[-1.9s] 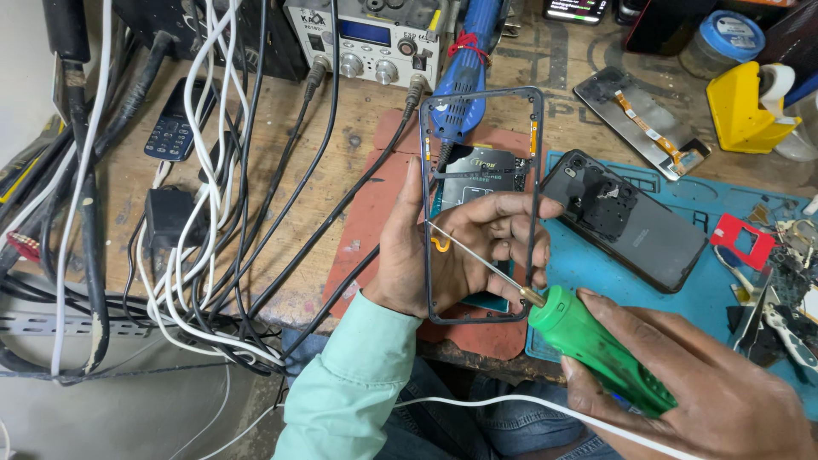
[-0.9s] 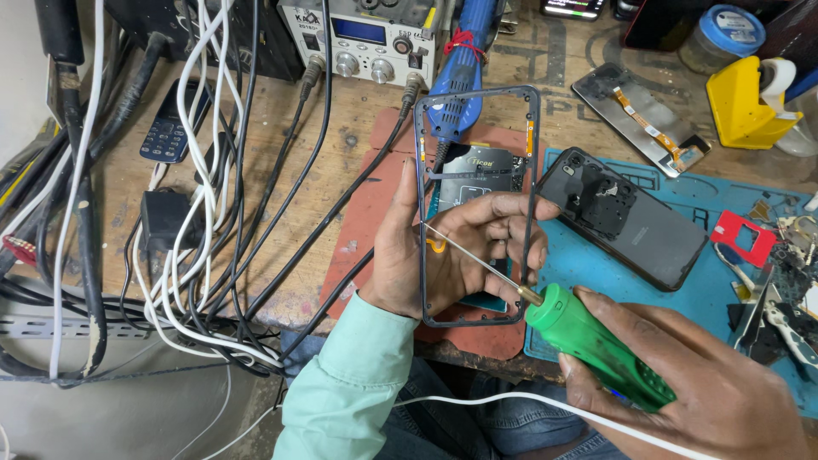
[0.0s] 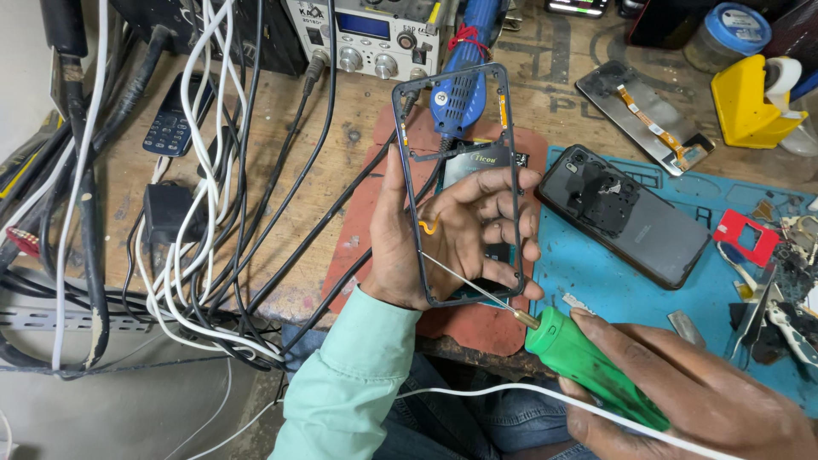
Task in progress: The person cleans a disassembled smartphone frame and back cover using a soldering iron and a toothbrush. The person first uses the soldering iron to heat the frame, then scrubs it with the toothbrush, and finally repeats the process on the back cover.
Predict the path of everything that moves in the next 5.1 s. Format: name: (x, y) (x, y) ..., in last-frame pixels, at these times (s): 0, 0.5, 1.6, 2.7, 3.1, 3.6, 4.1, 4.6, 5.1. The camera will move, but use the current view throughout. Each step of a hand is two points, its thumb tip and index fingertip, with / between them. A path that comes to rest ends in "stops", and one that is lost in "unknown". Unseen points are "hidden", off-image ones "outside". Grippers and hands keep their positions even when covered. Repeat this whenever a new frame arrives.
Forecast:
dark smartphone frame: (463, 187) (454, 183) (432, 177) (393, 167) (401, 168) (401, 172) (412, 171) (430, 152) (408, 148)
green-handled soldering tool: (592, 369) (605, 393) (650, 395) (619, 303) (619, 311) stops
white toothbrush with blue bristles: (773, 310) (773, 310) (773, 310) (773, 310) (773, 310) (762, 310) outside (654, 291) (503, 279)
left hand: (379, 150)/(531, 184) (374, 146)/(519, 175) (351, 151)/(499, 151) (317, 166)/(457, 135) (324, 162)/(467, 139) (320, 164)/(465, 140) (344, 162)/(471, 144) (365, 156)/(454, 122) (352, 162)/(430, 115)
right hand: (583, 417)/(585, 316) (645, 431)/(602, 382) (648, 424)/(641, 347) (586, 320)/(630, 289) outside (758, 326)/(781, 324) outside (621, 291)/(646, 291) (481, 274)/(521, 269)

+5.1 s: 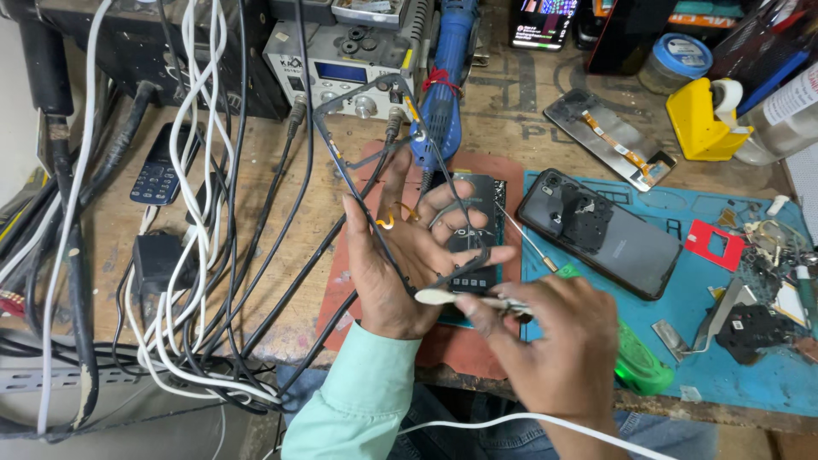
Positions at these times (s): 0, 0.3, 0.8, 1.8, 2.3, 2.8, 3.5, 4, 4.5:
dark smartphone frame: (395, 183) (382, 182) (388, 186) (413, 189) (383, 180) (377, 180) (367, 185) (370, 192) (346, 210)
white toothbrush with blue bristles: (496, 304) (488, 307) (614, 287) (544, 312) (543, 311) (485, 321) (472, 328) (485, 338) (625, 313)
left hand: (342, 200)/(414, 151) (326, 209)/(390, 148) (327, 207)/(395, 147) (346, 198)/(427, 148) (323, 207)/(447, 159) (320, 211)/(447, 166) (313, 218)/(438, 171) (315, 227)/(446, 173) (293, 250)/(411, 192)
right hand: (474, 299)/(512, 291) (469, 298)/(513, 294) (593, 285)/(573, 288) (484, 298)/(481, 292) (536, 321)/(529, 300) (490, 313)/(502, 297) (479, 318)/(493, 302) (492, 328)/(506, 316) (571, 331)/(632, 312)

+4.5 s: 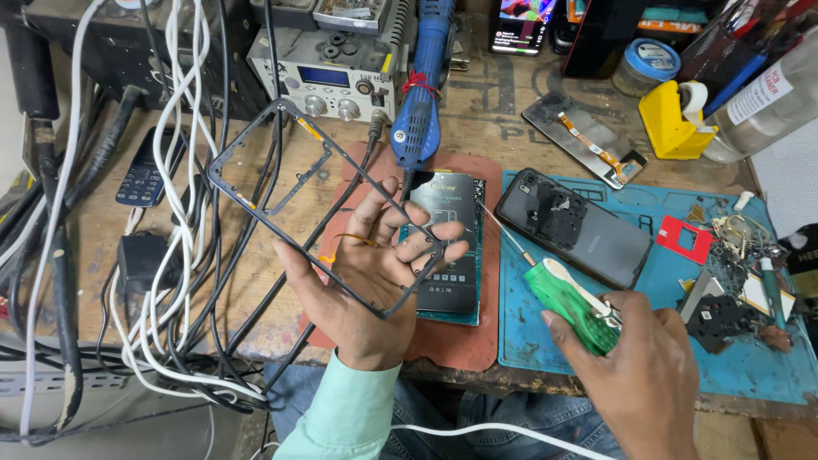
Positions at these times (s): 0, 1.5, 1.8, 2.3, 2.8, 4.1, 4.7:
dark smartphone frame: (326, 208) (376, 220) (377, 221) (374, 206) (413, 219) (396, 224) (391, 218)
white toothbrush with blue bristles: (601, 307) (534, 305) (529, 302) (527, 278) (578, 296) (546, 362) (507, 373)
left hand: (274, 248)/(390, 190) (316, 256)/(437, 199) (330, 263)/(450, 212) (320, 241)/(444, 202) (351, 247)/(464, 203) (302, 247)/(448, 182) (299, 243)/(442, 175)
right hand: (550, 326)/(609, 307) (520, 324)/(523, 298) (522, 306)/(528, 280) (519, 284)/(525, 256) (531, 291)/(554, 294) (530, 362)/(534, 321) (506, 378)/(509, 346)

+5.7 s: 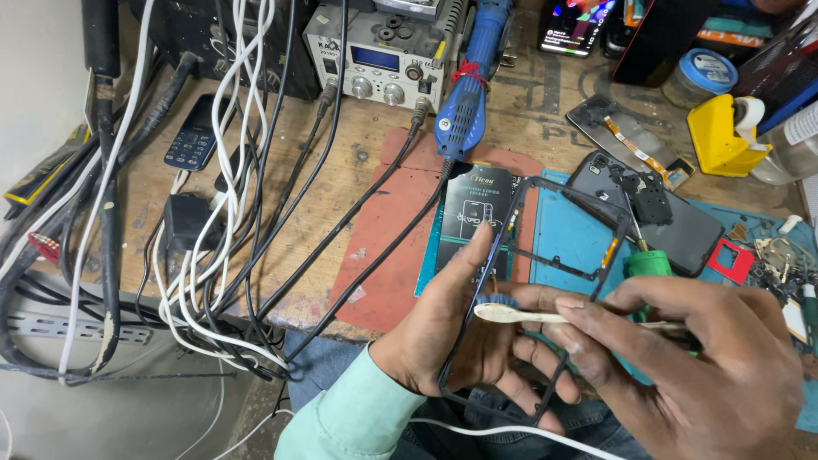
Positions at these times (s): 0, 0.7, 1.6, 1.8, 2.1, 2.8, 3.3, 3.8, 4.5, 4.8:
dark smartphone frame: (534, 300) (537, 297) (541, 351) (543, 342) (535, 321) (515, 301) (516, 293) (437, 254) (484, 278) (482, 273)
white toothbrush with blue bristles: (588, 321) (592, 261) (645, 265) (645, 259) (573, 275) (587, 259) (603, 272) (614, 370) (567, 291) (516, 302)
left hand: (473, 226)/(578, 313) (456, 225)/(578, 312) (479, 218)/(591, 242) (477, 221)/(580, 213) (450, 233)/(541, 189) (433, 240)/(494, 182) (418, 232)/(480, 167) (314, 208)/(371, 133) (363, 233)/(440, 149) (361, 234)/(434, 153)
right hand: (569, 353)/(570, 317) (572, 267)/(588, 240) (601, 266)/(605, 246) (606, 269)/(636, 229) (571, 280)/(594, 254) (575, 263)/(601, 244) (592, 275)/(617, 258) (608, 370)/(622, 354) (545, 314)/(565, 296) (504, 293)/(524, 268)

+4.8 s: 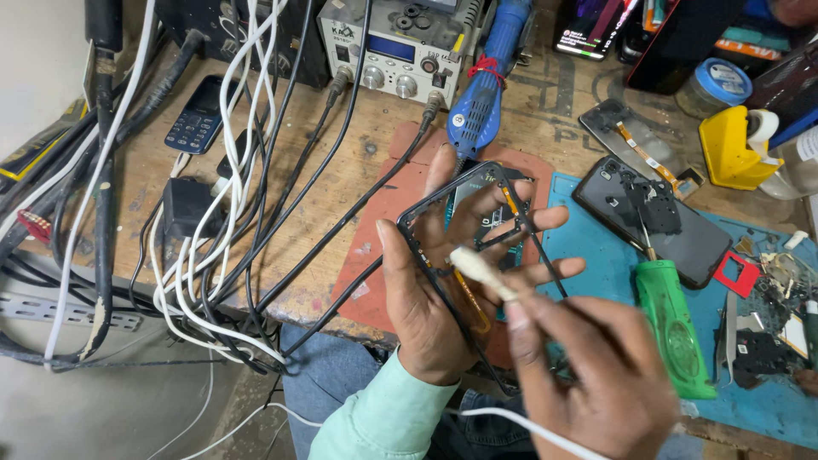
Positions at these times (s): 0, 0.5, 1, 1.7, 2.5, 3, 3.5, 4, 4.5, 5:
dark smartphone frame: (493, 276) (475, 274) (448, 259) (448, 254) (458, 256) (450, 256) (417, 251) (446, 257) stops
white toothbrush with blue bristles: (524, 307) (696, 335) (653, 408) (602, 332) (587, 326) (588, 326) (588, 318) stops
metal tweezers: (730, 332) (730, 332) (730, 332) (730, 332) (730, 332) (730, 332) (730, 332) (776, 325) hidden hidden
left hand: (370, 230)/(448, 149) (345, 218)/(415, 138) (312, 214)/(369, 134) (314, 208)/(368, 136) (331, 204)/(384, 134) (324, 204)/(380, 134) (303, 203)/(353, 134) (339, 205)/(394, 139) stops
right hand: (514, 297)/(537, 273) (690, 350)/(692, 323) (643, 415)/(651, 390) (593, 350)/(611, 316) (580, 339)/(601, 313) (576, 340)/(602, 315) (746, 353)/(757, 365) (766, 360)/(793, 355) (729, 318)/(776, 314) (719, 316)/(760, 306)

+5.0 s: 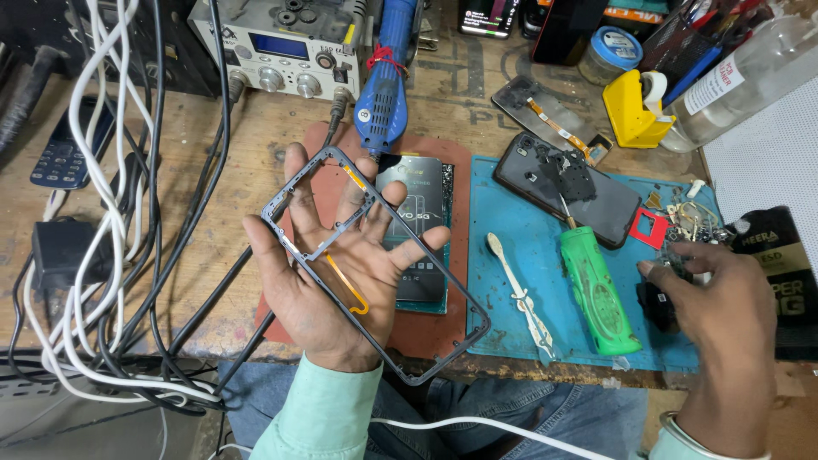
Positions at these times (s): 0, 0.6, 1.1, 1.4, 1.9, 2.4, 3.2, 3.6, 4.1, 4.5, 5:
dark smartphone frame: (376, 264) (387, 263) (438, 281) (440, 273) (449, 276) (438, 277) (457, 287) (474, 309) (474, 313) (470, 308) (459, 299)
small flat metal blade: hidden (670, 254) (479, 348) (434, 378) (418, 323) (429, 395) (436, 356) (430, 263) (440, 217) (511, 194) (470, 196)
left hand: (239, 225)/(295, 145) (254, 221)/(311, 147) (346, 183)/(432, 160) (344, 181)/(427, 158) (350, 192)/(430, 163) (338, 193)/(420, 162) (356, 196)/(441, 163) (378, 210)/(465, 195) (387, 220)/(478, 187) (368, 221)/(465, 176) (369, 228)/(455, 182)
right hand: (646, 269)/(679, 254) (653, 264)/(681, 250) (493, 369)/(487, 342) (445, 387)/(451, 357) (427, 337)/(437, 313) (443, 409)/(455, 374) (453, 368)/(459, 326) (443, 278)/(460, 254) (459, 225)/(491, 218) (500, 196)/(540, 196) (463, 201)/(505, 182)

